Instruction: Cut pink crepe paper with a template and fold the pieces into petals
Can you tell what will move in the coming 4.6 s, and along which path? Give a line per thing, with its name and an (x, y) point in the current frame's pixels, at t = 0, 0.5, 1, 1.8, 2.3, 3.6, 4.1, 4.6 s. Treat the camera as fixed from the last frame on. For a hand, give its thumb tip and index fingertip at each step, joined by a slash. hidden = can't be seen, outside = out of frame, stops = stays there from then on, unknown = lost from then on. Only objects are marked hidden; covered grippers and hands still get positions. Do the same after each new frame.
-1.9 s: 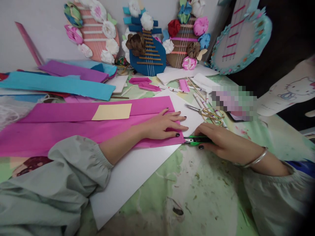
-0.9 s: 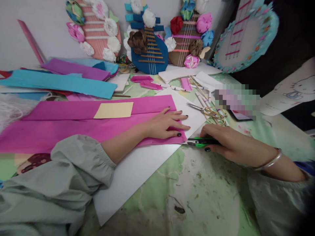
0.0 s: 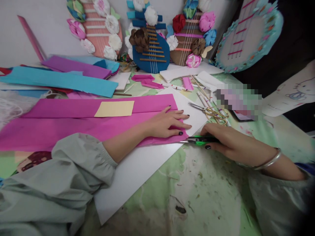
green utility knife: (202, 140) (200, 142) (204, 143) (203, 146) (197, 145) (195, 143) (192, 144) (191, 146)
right hand: (208, 143)/(202, 141) (206, 145)/(198, 142) (210, 147)/(206, 145) (206, 152)/(204, 149) (200, 150)/(194, 147) (197, 148)/(191, 144) (197, 147)/(187, 143) (196, 152)/(189, 148)

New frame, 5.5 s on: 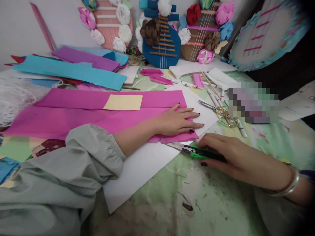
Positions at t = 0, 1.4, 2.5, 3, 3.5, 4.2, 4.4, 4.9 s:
green utility knife: (203, 153) (220, 125) (216, 119) hidden hidden hidden hidden hidden
long folded pink crepe paper: (107, 117) (113, 116) (125, 119) hidden hidden (157, 108) (153, 111) (154, 117)
yellow rectangular template: (124, 102) (124, 102) (124, 102) (124, 102) (124, 102) (124, 102) (158, 93) (159, 95)
white cutting board: (150, 155) (150, 155) (150, 155) (150, 155) (141, 150) (156, 144) (155, 145) (154, 151)
left hand: (193, 131)/(203, 127) (174, 124)/(174, 117) outside outside (125, 226)/(139, 182) (120, 188)/(129, 153) (122, 186)/(123, 146) (125, 218)/(135, 181)
right hand: (203, 159)/(198, 153) (222, 130)/(222, 126) (212, 118)/(209, 115) unknown

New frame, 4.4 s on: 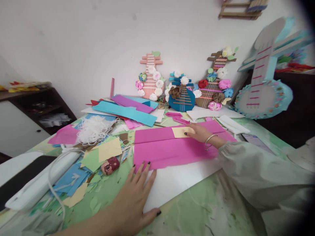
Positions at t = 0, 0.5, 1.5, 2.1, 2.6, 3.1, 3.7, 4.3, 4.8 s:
long folded pink crepe paper: (178, 146) (179, 150) (175, 159) (185, 152) (188, 150) stops
yellow rectangular template: (182, 132) (183, 134) hidden (164, 181) (165, 175) (166, 180) (163, 181) (162, 183) (162, 184)
white cutting board: (178, 176) (179, 182) (177, 189) (144, 189) (146, 208) stops
left hand: (156, 209)/(158, 172) outside/(169, 204) outside/(165, 220) outside/(160, 232) (150, 166)/(154, 153) (151, 170)/(153, 152) (148, 165)/(153, 152) stops
right hand: (188, 133)/(186, 126) (188, 134)/(191, 134) unknown

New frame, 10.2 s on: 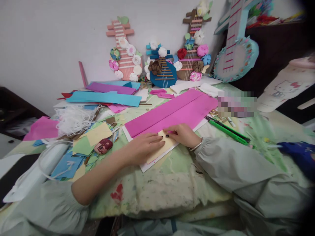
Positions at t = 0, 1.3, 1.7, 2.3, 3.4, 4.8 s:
green utility knife: (228, 130) (228, 130) (228, 130) (229, 132) hidden (230, 153)
yellow rectangular template: (158, 146) (161, 143) (162, 143) stops
left hand: (153, 149)/(166, 143) (164, 150)/(168, 141) (164, 150)/(169, 142) (164, 150)/(167, 141) (170, 161)/(168, 143) (171, 161)/(168, 143)
right hand: (169, 134)/(162, 131) (170, 135)/(164, 132) (173, 131)/(167, 127) (226, 129)/(228, 127) unknown

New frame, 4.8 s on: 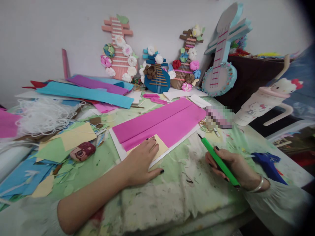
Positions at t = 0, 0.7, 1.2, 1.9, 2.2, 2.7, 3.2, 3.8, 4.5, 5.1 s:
green utility knife: (219, 162) (218, 164) (208, 146) (182, 121) (177, 130) (180, 133) (179, 135) (179, 136) (180, 138) (180, 139)
left hand: (162, 170)/(160, 150) (162, 170)/(160, 150) (162, 170)/(159, 150) (163, 172)/(160, 143) stops
right hand: (213, 149)/(216, 166) (212, 150)/(218, 173) (208, 140)/(195, 134) (175, 119)/(169, 118) (166, 132)/(165, 126) (168, 134)/(165, 129) (167, 136)/(165, 132) (168, 137)/(165, 134) stops

